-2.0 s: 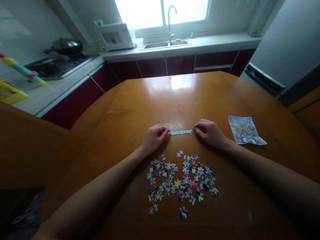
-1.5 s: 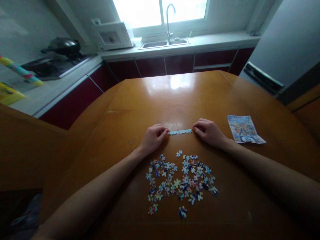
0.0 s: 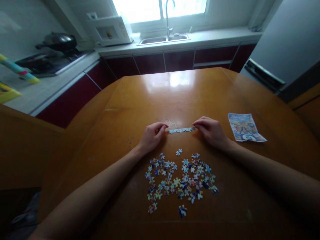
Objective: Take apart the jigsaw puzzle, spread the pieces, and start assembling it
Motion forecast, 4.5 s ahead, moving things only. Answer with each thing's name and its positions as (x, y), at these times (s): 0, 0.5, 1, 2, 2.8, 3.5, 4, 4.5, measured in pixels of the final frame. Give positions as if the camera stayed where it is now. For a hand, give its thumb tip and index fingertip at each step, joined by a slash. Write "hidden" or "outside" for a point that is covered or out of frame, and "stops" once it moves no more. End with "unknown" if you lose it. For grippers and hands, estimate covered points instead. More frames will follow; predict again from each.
light blue jigsaw piece: (194, 127) (185, 138) (183, 146) (196, 129) (190, 132) stops
left hand: (165, 127)/(168, 128) (181, 147)/(182, 137) (182, 148)/(181, 144) (163, 125)/(169, 130) stops
right hand: (195, 126)/(193, 128) (187, 137)/(188, 138) (184, 147)/(186, 146) (200, 131)/(199, 132) (193, 134)/(192, 137) (195, 132)/(191, 134) (192, 133)/(191, 134) (194, 129)/(190, 130)

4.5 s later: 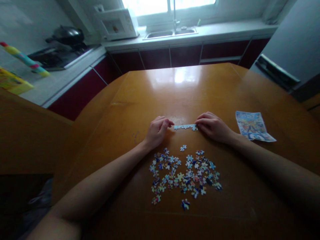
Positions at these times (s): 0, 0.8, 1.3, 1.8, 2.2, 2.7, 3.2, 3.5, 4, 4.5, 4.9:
left hand: (168, 120)/(173, 126) (169, 120)/(173, 127) (172, 142)/(170, 145) (162, 155)/(162, 158) (165, 148)/(163, 149) (177, 130)/(175, 129) stops
right hand: (199, 126)/(195, 127) (199, 124)/(194, 126) (199, 125)/(195, 126) (198, 125)/(195, 127) (199, 123)/(193, 119) (199, 124)/(194, 122) stops

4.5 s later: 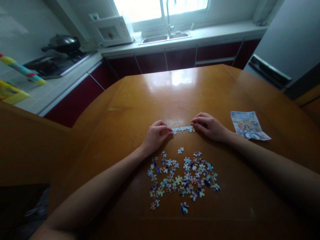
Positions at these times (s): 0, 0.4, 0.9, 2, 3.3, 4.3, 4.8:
left hand: (173, 134)/(173, 133) (173, 134)/(173, 134) (174, 134)/(173, 133) (167, 130)/(173, 128) (177, 141)/(178, 140) (187, 169)/(189, 167) (186, 168)/(186, 167)

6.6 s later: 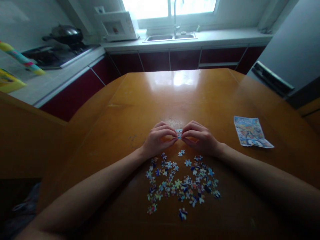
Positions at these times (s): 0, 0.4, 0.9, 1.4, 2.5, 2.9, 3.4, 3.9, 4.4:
left hand: (178, 139)/(178, 138) (173, 136)/(176, 136) (173, 136)/(177, 138) (173, 136)/(180, 135) (170, 136)/(182, 135) (171, 136)/(182, 137) (175, 137)/(180, 138) stops
right hand: (184, 139)/(182, 141) (183, 134)/(182, 137) (182, 135)/(180, 139) (188, 129)/(183, 132) (191, 124)/(185, 128) stops

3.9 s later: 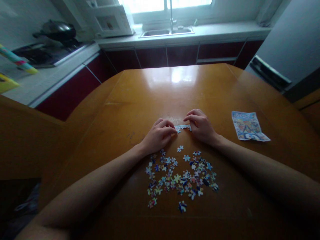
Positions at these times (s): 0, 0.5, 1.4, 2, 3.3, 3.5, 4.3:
pale blue knobbed jigsaw piece: (180, 149) (180, 149) (180, 149) (180, 149) (178, 132) (178, 129) (178, 132)
right hand: (191, 120)/(184, 124) (191, 120)/(185, 124) (190, 121)/(184, 124) (184, 147)/(181, 149) (180, 144)/(176, 148) (181, 131)/(180, 130) (180, 134)/(178, 131)

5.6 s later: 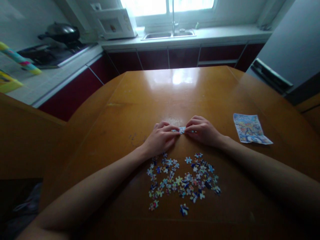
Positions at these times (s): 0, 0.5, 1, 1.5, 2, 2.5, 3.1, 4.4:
left hand: (177, 138)/(182, 136) (176, 137)/(182, 135) (178, 139)/(184, 133) (178, 139)/(184, 133) (178, 139)/(184, 133) (177, 152)/(177, 153) (169, 164)/(168, 163) (168, 161)/(171, 161)
right hand: (186, 133)/(185, 136) (187, 133)/(185, 136) (190, 129)/(186, 133) (191, 128)/(186, 132) (190, 129)/(185, 133) (195, 122)/(187, 121) (197, 120)/(190, 121) (197, 119)/(191, 122)

